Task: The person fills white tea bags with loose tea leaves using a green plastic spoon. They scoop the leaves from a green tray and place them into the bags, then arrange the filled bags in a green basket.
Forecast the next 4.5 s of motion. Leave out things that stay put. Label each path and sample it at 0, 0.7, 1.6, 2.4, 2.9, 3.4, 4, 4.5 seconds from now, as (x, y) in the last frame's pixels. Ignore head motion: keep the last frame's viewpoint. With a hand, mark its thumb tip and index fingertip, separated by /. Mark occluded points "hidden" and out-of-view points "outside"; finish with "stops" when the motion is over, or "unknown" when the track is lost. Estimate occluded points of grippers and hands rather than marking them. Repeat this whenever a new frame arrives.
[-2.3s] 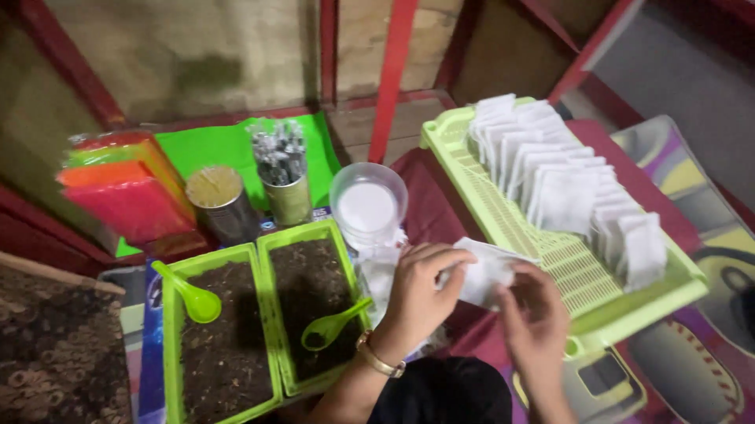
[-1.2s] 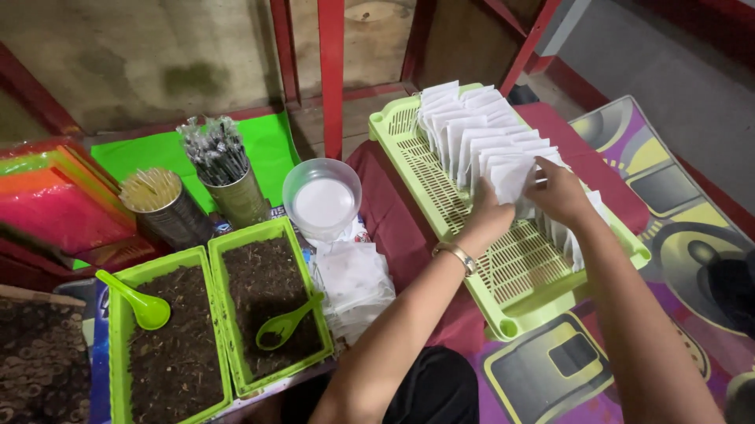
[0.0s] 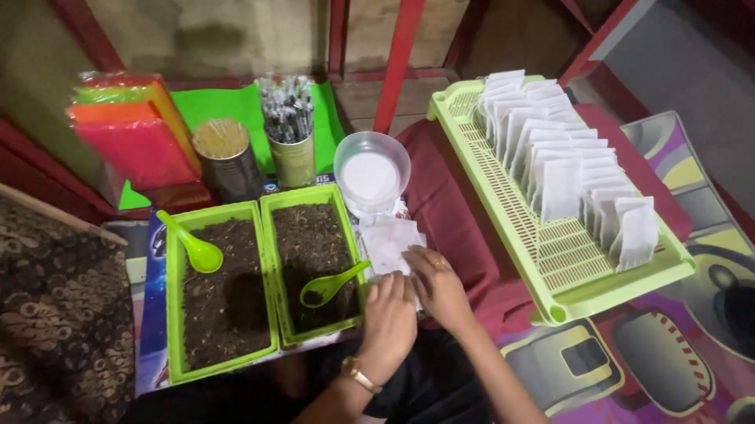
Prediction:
white tea bag: (311, 140) (411, 247) (303, 233) (310, 232) (323, 250) (322, 247) (324, 244) (328, 244)
left hand: (411, 302)/(404, 276) (411, 312)/(404, 278) (302, 259)/(297, 272) (305, 266)/(299, 265) (297, 267)/(298, 262) (292, 272)/(298, 262) (300, 269)/(301, 265) (297, 271)/(305, 264)
right hand: (416, 281)/(407, 255) (428, 253)/(425, 245) (304, 270)/(297, 254) (312, 267)/(309, 262) (329, 266)/(324, 259) (326, 268)/(318, 259) (316, 271)/(314, 256) (317, 269)/(310, 265)

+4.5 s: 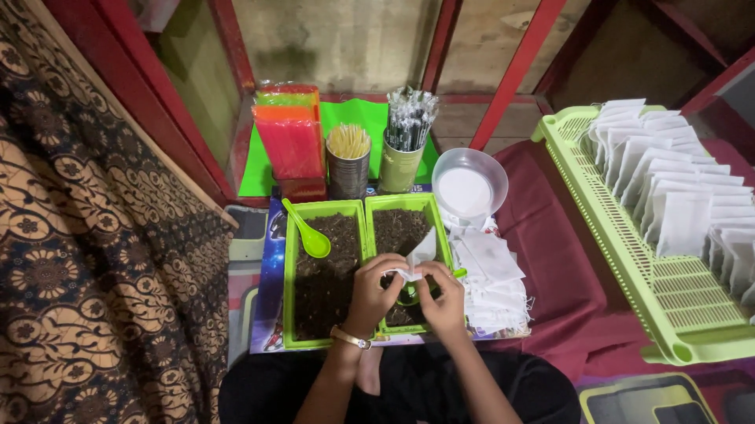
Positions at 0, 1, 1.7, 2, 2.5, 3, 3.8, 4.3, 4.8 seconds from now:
white tea bag: (421, 254) (412, 277) (405, 264) (400, 262) (416, 277) (413, 274) (400, 276) (392, 270) (380, 267)
green plastic spoon: (416, 290) (416, 290) (416, 290) (416, 290) (416, 290) (416, 290) (416, 290) (416, 283) (416, 270)
left hand: (401, 275)/(411, 269) (406, 269)/(406, 285) (394, 262)/(390, 284) (386, 259)/(390, 283) (407, 281)/(410, 260) (419, 288)/(405, 252) (412, 285)/(410, 259) (404, 277)/(401, 256) (398, 267)/(387, 246)
right hand: (419, 276)/(414, 271) (419, 280)/(412, 280) (435, 267)/(428, 263) (413, 282)/(407, 270) (427, 272)/(425, 265) (428, 270)/(425, 265) (452, 269)/(452, 255) (425, 279)/(425, 273) (434, 274)/(422, 269)

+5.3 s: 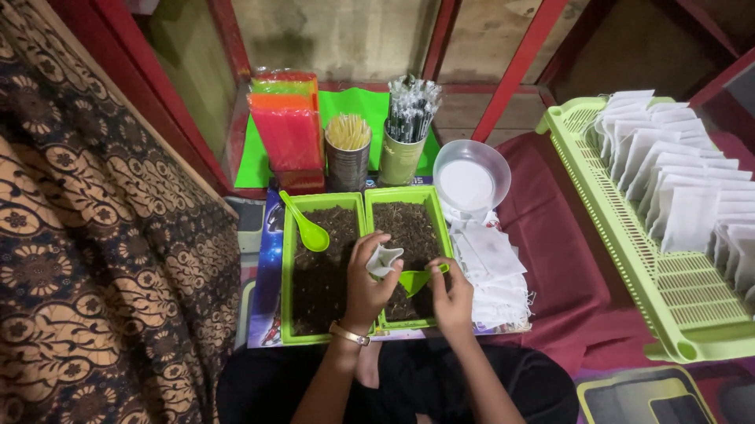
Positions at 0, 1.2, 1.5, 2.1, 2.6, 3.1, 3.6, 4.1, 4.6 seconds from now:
white tea bag: (382, 261) (400, 261) (404, 267) (406, 276) (405, 265) (402, 262) (404, 268) (433, 264) (423, 270)
green plastic spoon: (418, 279) (453, 282) (451, 266) (429, 257) (438, 246) (422, 277) (404, 286) stops
left hand: (402, 258)/(391, 236) (410, 276)/(404, 238) (416, 284)/(415, 245) (416, 285)/(413, 246) (414, 282)/(407, 236) (419, 280)/(403, 229) (400, 283)/(414, 243) (418, 284)/(413, 238) (404, 278)/(412, 250)
right hand: (436, 268)/(426, 265) (494, 265)/(484, 265) (496, 248)/(490, 249) (461, 257)/(451, 254) (472, 267)/(468, 262) (452, 266)/(459, 247) (418, 270)/(414, 253) (454, 261)/(448, 256) (449, 270)/(443, 265)

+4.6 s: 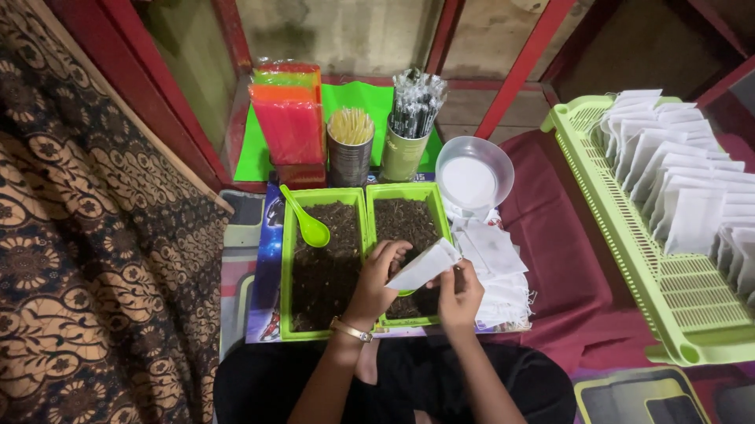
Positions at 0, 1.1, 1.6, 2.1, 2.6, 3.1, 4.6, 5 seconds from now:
white tea bag: (425, 266) (441, 275) (428, 276) (424, 274) (421, 274) (420, 246) stops
left hand: (405, 274)/(414, 246) (424, 289)/(429, 248) (410, 280)/(427, 256) (408, 280)/(423, 250) (407, 281)/(423, 250) (396, 256)/(404, 244) (411, 264)/(405, 270) (414, 263)/(409, 268)
right hand: (450, 266)/(444, 261) (465, 263)/(460, 258) (457, 268)/(451, 265) (408, 286)/(449, 252) (424, 270)/(427, 250) (433, 262)/(430, 263) (432, 264)/(439, 248) (418, 271)/(425, 249)

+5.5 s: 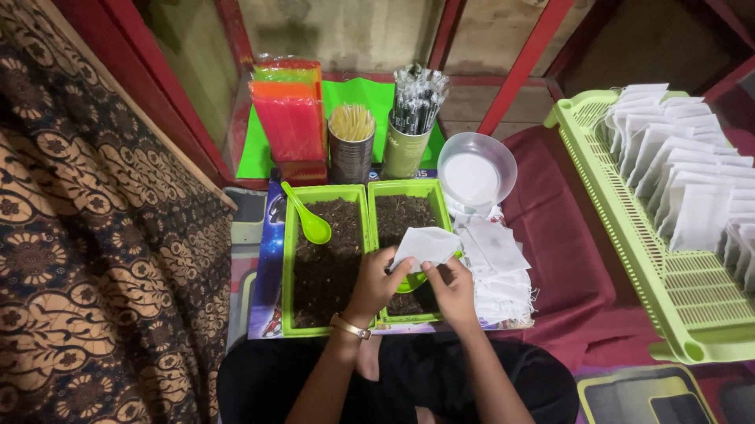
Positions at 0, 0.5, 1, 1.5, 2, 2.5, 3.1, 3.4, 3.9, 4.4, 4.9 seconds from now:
white tea bag: (425, 249) (425, 252) (418, 253) (424, 274) (422, 276) (417, 258) (415, 251) (413, 245) (418, 240) (417, 245) (412, 254)
left hand: (415, 261)/(411, 269) (419, 272)/(415, 264) (419, 260)/(410, 276) (414, 271)/(424, 261) (419, 275)/(422, 268) (415, 265)/(416, 262) (406, 252)/(399, 278) (401, 250)/(399, 271) (404, 259)/(405, 264) (412, 262)/(409, 256) (417, 261)/(406, 274)
right hand: (427, 268)/(425, 260) (429, 265)/(430, 259) (430, 265)/(427, 262) (433, 267)/(429, 259) (438, 263)/(429, 264) (435, 263)/(426, 265) (431, 264)/(430, 253) (423, 267)/(428, 246) (437, 261)/(440, 244) (435, 263)/(438, 246) (430, 268)/(432, 259)

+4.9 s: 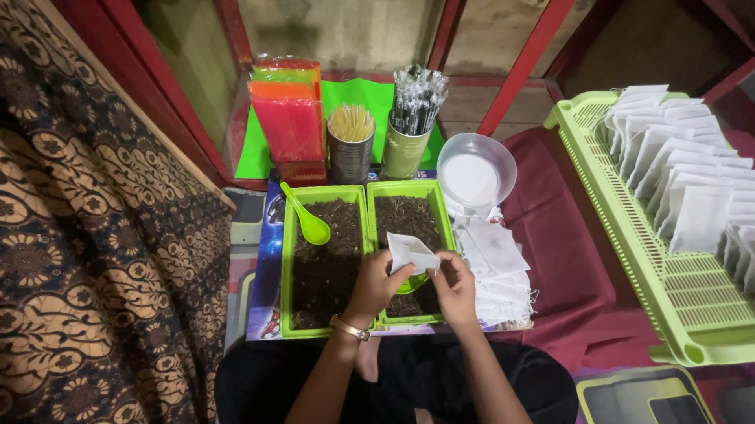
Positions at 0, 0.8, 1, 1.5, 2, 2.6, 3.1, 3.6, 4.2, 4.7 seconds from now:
white tea bag: (412, 254) (412, 251) (414, 245) (422, 257) (427, 254) (429, 261) (431, 263) (427, 266) stops
left hand: (417, 262)/(406, 274) (406, 259)/(406, 249) (407, 253)/(405, 237) (421, 276)/(407, 277) (413, 257)/(409, 252) (408, 258)/(407, 237) (413, 262)/(413, 259) (411, 260)/(411, 256) stops
right hand: (430, 268)/(432, 259) (434, 262)/(436, 257) (433, 261)/(437, 254) (424, 271)/(434, 253) (446, 256)/(440, 268) (445, 256)/(439, 263) (453, 256)/(443, 262) (446, 259)/(444, 260) (444, 258)/(445, 253) (443, 258)/(449, 247)

